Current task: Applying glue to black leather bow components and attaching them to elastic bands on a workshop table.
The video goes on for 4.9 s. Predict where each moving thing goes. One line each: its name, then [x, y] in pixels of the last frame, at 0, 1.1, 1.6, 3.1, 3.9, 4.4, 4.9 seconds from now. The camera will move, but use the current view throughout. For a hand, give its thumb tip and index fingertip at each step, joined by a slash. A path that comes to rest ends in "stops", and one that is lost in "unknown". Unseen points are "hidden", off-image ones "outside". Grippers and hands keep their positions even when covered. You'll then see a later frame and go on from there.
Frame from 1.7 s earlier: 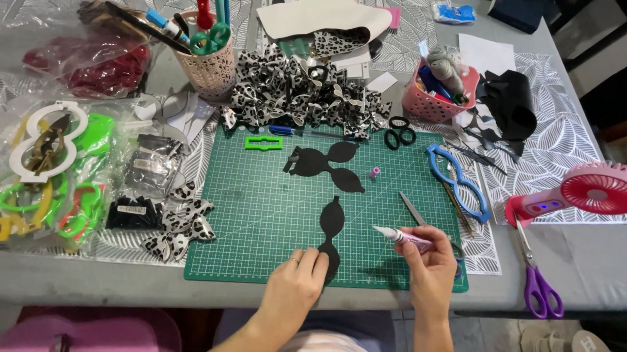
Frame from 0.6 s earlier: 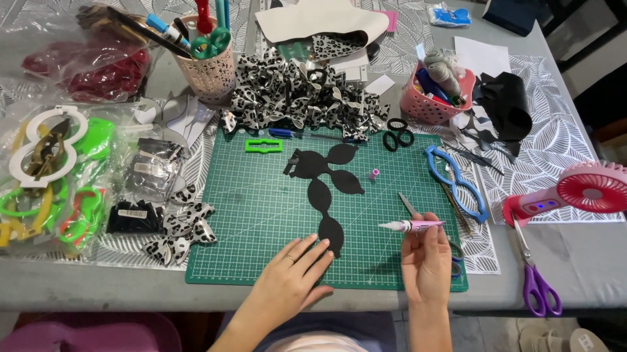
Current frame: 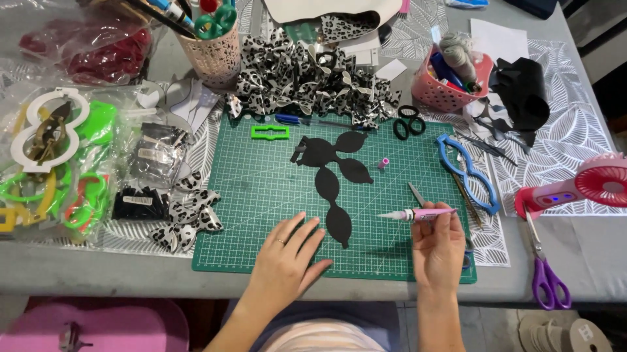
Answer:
black leather bow strip with end tabs: [333, 203] [326, 189] [325, 188] [331, 192] [326, 236] [331, 218] [332, 213]
pink glue tube: [417, 214] [368, 207] [367, 208] [385, 198] stops
left hand: [332, 260]/[322, 232] [334, 271]/[332, 222] [334, 271]/[332, 222] [319, 217]/[324, 219] [318, 272]/[319, 263] [329, 248]/[328, 240] [332, 230]/[323, 235]
right hand: [445, 214]/[438, 206] [377, 196]/[376, 194] [375, 197]/[375, 197] [402, 197]/[400, 183] [341, 273]/[334, 251] [343, 246]/[341, 238] [342, 229]/[349, 232]

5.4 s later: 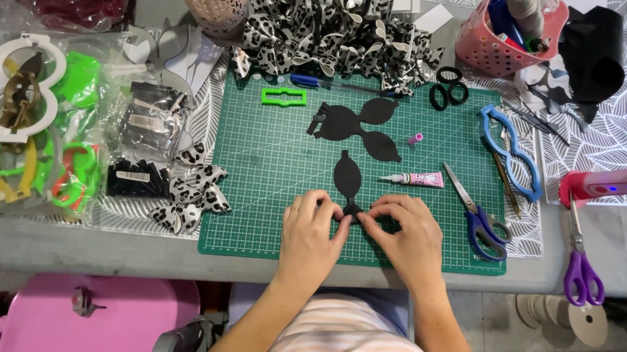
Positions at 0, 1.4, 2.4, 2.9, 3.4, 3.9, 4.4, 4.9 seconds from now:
pink glue tube: [413, 179] [413, 179] [417, 178] [419, 161] [398, 141] [384, 139] stops
left hand: [346, 218]/[336, 223] [347, 214]/[351, 203] [357, 223]/[355, 203] stops
right hand: [364, 215]/[370, 219] [362, 215]/[371, 221] [423, 185]/[425, 172] [435, 165]/[428, 153] [417, 134]/[411, 132] [402, 129]/[399, 131] stops

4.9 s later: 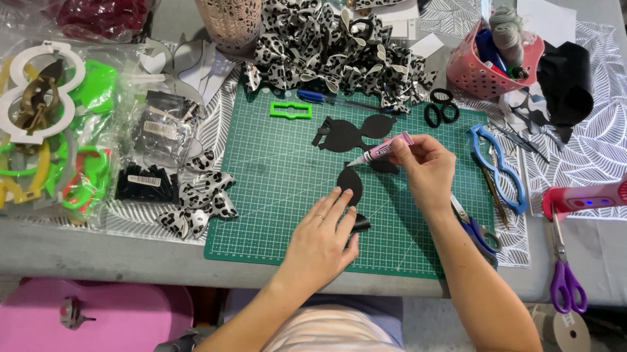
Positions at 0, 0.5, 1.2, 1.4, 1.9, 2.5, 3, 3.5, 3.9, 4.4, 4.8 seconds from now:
pink glue tube: [381, 150] [377, 156] [426, 163] [424, 176] [433, 181] [450, 182] stops
left hand: [357, 233]/[355, 209] [356, 234]/[354, 210] [357, 235]/[356, 210] [357, 233]/[354, 208] [355, 238]/[356, 204] [353, 241]/[354, 205] [353, 240]/[354, 204] [357, 238]/[356, 203] [375, 252]/[353, 203] [374, 250]/[354, 210] [367, 243]/[354, 210]
right hand: [396, 141]/[393, 143] [387, 154]/[389, 151] [451, 161]/[454, 149] [439, 181]/[436, 172] [412, 180]/[413, 168] [354, 184]/[367, 167] [355, 183]/[361, 176] [360, 187]/[370, 179] [357, 200]/[362, 190] [356, 202]/[365, 184] [360, 178]/[358, 164]

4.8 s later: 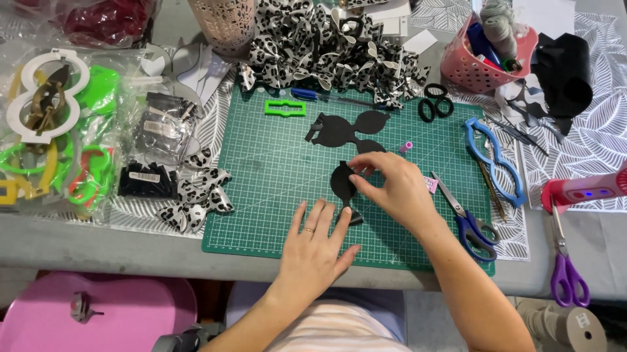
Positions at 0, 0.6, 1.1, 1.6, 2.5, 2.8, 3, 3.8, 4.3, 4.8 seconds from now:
right hand: [352, 178]/[351, 164] [357, 194]/[355, 189] [356, 196]/[353, 192] [355, 196]/[352, 191] [360, 200]/[350, 202] [361, 207]/[349, 204] [362, 208]/[347, 202] [390, 221]/[381, 211] [380, 228]/[374, 219] [378, 229]/[371, 218]

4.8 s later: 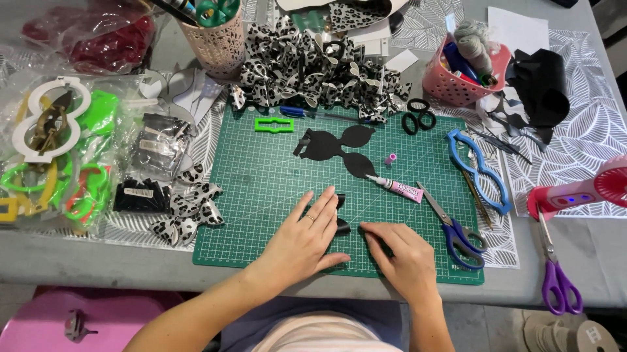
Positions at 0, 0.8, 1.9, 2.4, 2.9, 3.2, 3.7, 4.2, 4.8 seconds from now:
right hand: [369, 236]/[362, 225] [368, 237]/[361, 226] [368, 237]/[362, 226] [368, 237]/[361, 226] [357, 241]/[364, 221] [353, 253]/[366, 219] [372, 250]/[369, 218] [368, 238]/[368, 221] [364, 235]/[373, 231]

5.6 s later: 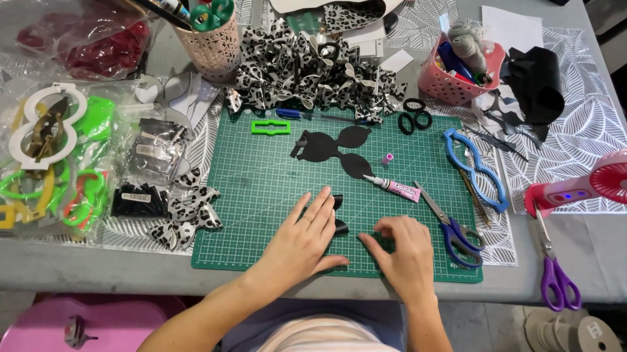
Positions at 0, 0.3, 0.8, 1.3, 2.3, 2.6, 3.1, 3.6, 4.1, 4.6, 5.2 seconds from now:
right hand: [361, 236]/[375, 231] [355, 236]/[371, 218] [375, 246]/[364, 231] [362, 241]/[375, 230] [363, 239]/[372, 211] [365, 233]/[376, 216] [348, 244]/[369, 204] [404, 276]/[390, 222] [348, 242]/[363, 208] [362, 248]/[362, 215] [350, 238]/[363, 213]

